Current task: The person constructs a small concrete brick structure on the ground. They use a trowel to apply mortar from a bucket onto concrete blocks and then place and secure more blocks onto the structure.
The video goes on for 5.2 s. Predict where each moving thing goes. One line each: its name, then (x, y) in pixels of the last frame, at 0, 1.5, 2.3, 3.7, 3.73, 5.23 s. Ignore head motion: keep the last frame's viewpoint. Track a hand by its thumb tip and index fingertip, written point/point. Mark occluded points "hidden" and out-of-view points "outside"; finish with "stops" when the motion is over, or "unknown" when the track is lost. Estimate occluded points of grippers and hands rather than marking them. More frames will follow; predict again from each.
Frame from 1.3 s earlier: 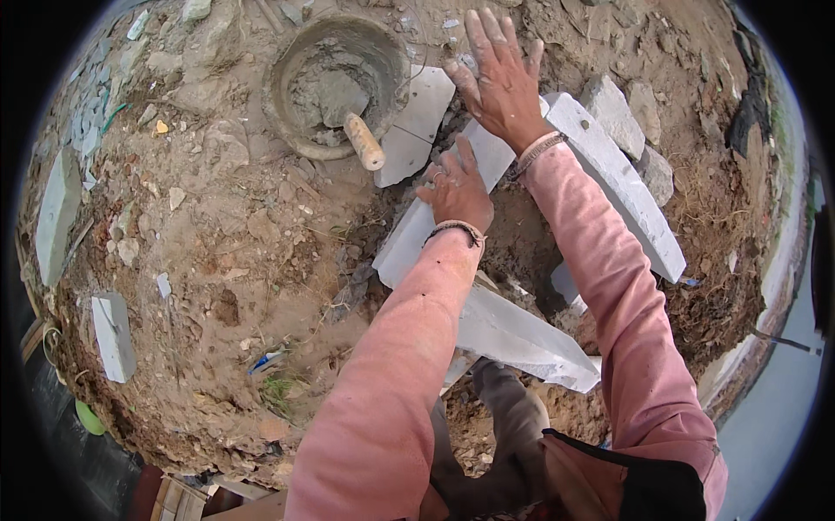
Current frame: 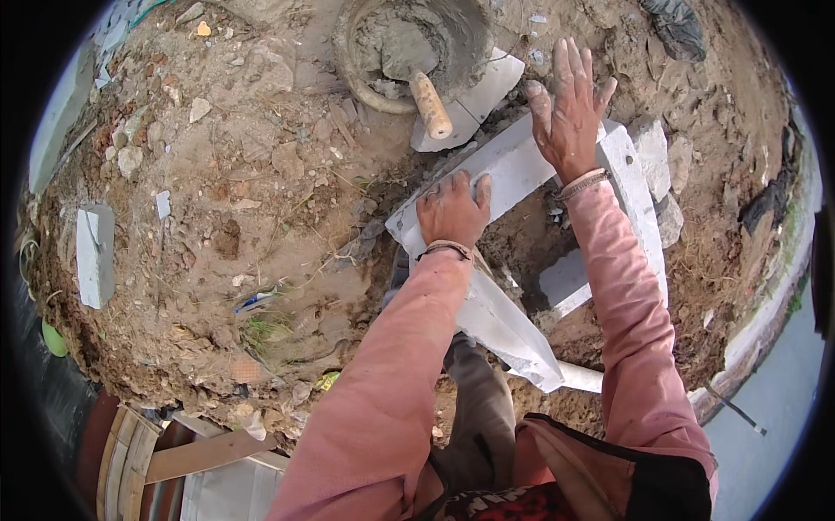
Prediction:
long white concrete block: (502, 326) (502, 326) (507, 330) (568, 380) stops
left hand: (488, 182)/(467, 178) (417, 233)/(408, 193) (451, 302)/(416, 281) (602, 365)/(590, 338) (604, 365)/(593, 337) outside
right hand: (523, 95)/(548, 56) (503, 259)/(511, 234) (532, 364)/(546, 346) (532, 439)/(556, 436) (534, 438)/(558, 436) (473, 494)/(469, 487)

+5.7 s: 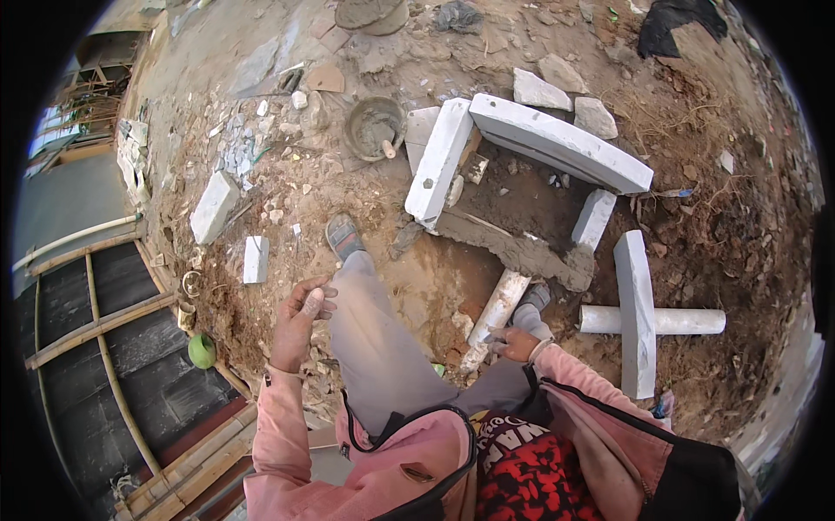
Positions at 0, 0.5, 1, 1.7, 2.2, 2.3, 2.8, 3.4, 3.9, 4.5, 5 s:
mortar bucket: (374, 129) (374, 129) (375, 131) (322, 240) (502, 329) (517, 326) (521, 319) (395, 311) (312, 343) (475, 325) (506, 324)
wooden-handled trowel: (385, 143) (385, 143) (385, 143) (385, 143) (385, 143) (385, 143) (385, 143) (385, 143) (385, 143) (509, 226) (518, 179)
left hand: (324, 295)/(327, 279) (342, 159)/(341, 163) (350, 129)/(344, 126) (276, 269)/(265, 257) (441, 349)/(429, 334) (441, 333)/(439, 321) (440, 299)/(466, 231) (340, 333)/(321, 281) (283, 362)/(249, 328) (404, 349)/(395, 325) (442, 326)/(445, 259)
right hand: (492, 347)/(489, 341) (416, 222)/(418, 216) (490, 322)/(495, 318) (463, 239)/(454, 231) (551, 362)/(573, 315) (568, 364)/(593, 317) (601, 352)/(609, 287) (645, 268)/(671, 259) (334, 209)/(371, 176) (527, 368)/(537, 330) (582, 328)/(559, 291)

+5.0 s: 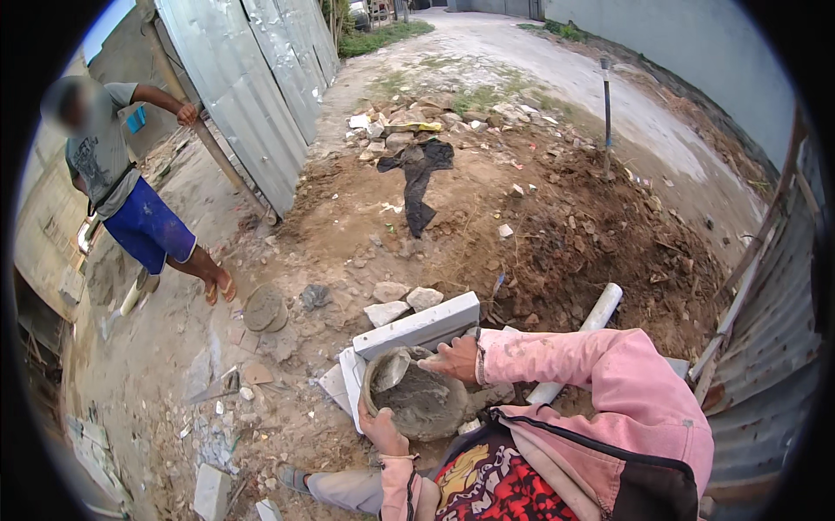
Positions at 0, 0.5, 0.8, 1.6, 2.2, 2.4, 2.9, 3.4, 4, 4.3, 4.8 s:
mortar bucket: (415, 393) (391, 392) (389, 392) (391, 392) (378, 394) (377, 398) (386, 392) (408, 400) (382, 416) (340, 415) (315, 444)
wooden-handled trowel: (410, 366) (415, 398) (411, 405) (411, 404) (372, 379) (386, 404) (414, 394) (425, 414) (394, 404) (393, 397) (412, 414)
left hand: (389, 413)/(369, 385) (374, 419)/(349, 395) (367, 418)/(343, 393) (375, 415)/(349, 394) (368, 411)/(340, 391) (367, 414)/(340, 395) (369, 411)/(345, 390) (390, 417)/(370, 393) (362, 435)/(349, 420) (324, 434)/(310, 426) (293, 457)/(284, 454)
right hand: (447, 368)/(419, 362) (453, 403)/(433, 396) (453, 410)/(430, 403) (459, 406)/(431, 400) (436, 377)/(407, 364) (444, 397)/(422, 388) (454, 404)/(433, 384) (446, 422)/(432, 411) (451, 416)/(441, 411) (446, 405)/(438, 401) (443, 428)/(430, 420)

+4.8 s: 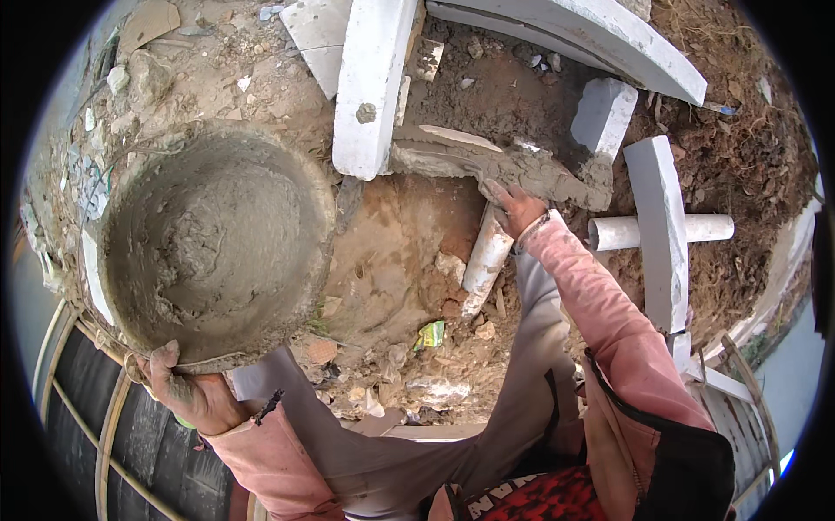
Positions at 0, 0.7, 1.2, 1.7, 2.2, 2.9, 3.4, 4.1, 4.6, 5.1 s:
mortar bucket: (215, 245) (235, 244) (237, 245) (233, 252) (284, 226) (317, 245) (327, 225) (285, 227) (277, 235) (302, 235)
wooden-handled trowel: (480, 178) (500, 183) (453, 199) (463, 196) (535, 235) (385, 243) (483, 270) (546, 197) (517, 209) (534, 210)
left hand: (167, 347)/(147, 315) (181, 347)/(152, 309) (174, 355)/(151, 312) (173, 364)/(148, 316) (221, 331)/(180, 277) (275, 312)/(227, 229) (255, 305)/(214, 255) (220, 312)/(190, 270) (220, 321)/(181, 277) (227, 311)/(196, 285)
right hand: (502, 213)/(489, 183) (523, 229)/(517, 204) (458, 237)/(460, 225) (460, 238)/(473, 223) (549, 285)/(554, 256) (456, 292)/(436, 256) (556, 321)/(541, 280) (560, 239)/(564, 222) (522, 249)/(516, 245) (534, 249)/(542, 240)

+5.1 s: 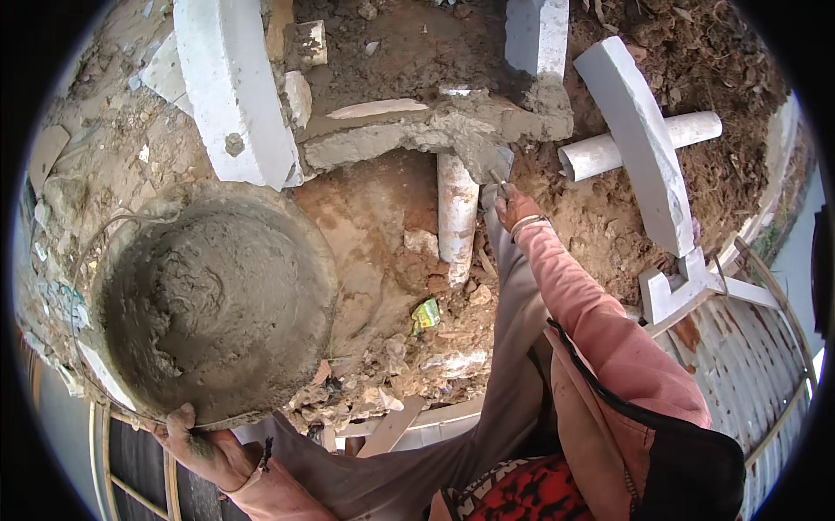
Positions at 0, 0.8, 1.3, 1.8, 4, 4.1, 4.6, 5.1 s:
mortar bucket: (215, 303) (221, 301) (224, 298) (223, 298) (320, 259) (316, 253) (331, 248) (321, 279)
wooden-handled trowel: (485, 159) (503, 98) (518, 125) (531, 142) (563, 142) (562, 137) (555, 181) (370, 254)
left hand: (179, 403)/(149, 390) (187, 404)/(152, 380) (191, 408)/(147, 373) (191, 406)/(147, 371) (264, 358)/(203, 303) (263, 354)/(201, 297) (277, 348)/(223, 285) (284, 351)/(224, 291)
right hand: (498, 202)/(505, 189) (538, 125)/(532, 100) (559, 169)/(555, 140) (567, 193)/(568, 169) (590, 182)/(591, 164) (596, 182)/(598, 166) (593, 238)/(595, 206) (448, 294)/(437, 266)

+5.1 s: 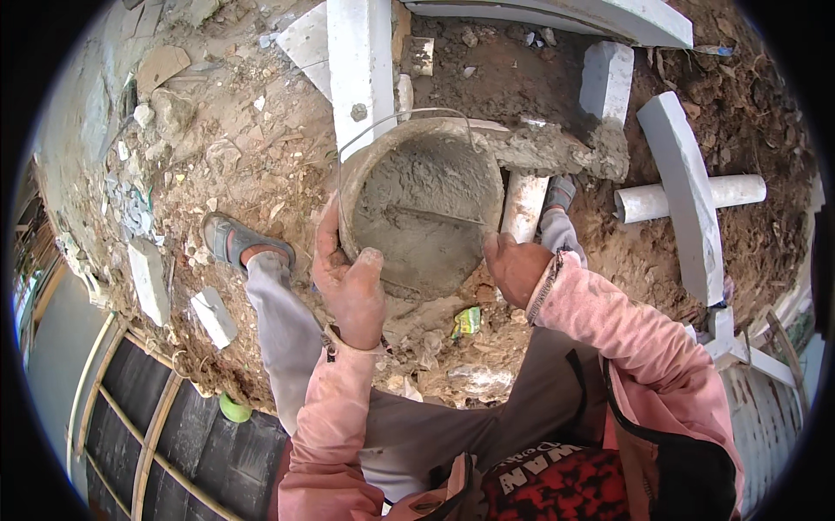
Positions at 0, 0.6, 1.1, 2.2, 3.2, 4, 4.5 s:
mortar bucket: (420, 208) (417, 197) (412, 198) (428, 205) (436, 206) (434, 199) (461, 196)
wooden-handled trowel: (450, 219) (531, 237) (605, 170) (625, 193) (590, 196) (575, 234) (585, 176)
left hand: (372, 254)/(341, 197) (353, 254)/(323, 201) (351, 242)/(321, 199) (374, 237)/(346, 189) (379, 243)/(351, 190) (357, 245)/(341, 194) (391, 239)/(362, 155)
right hand: (504, 265)/(499, 242) (594, 287)/(576, 260) (626, 211)/(626, 188) (633, 238)/(640, 221) (596, 231)/(600, 222) (612, 257)/(612, 237) (614, 237)/(620, 213)

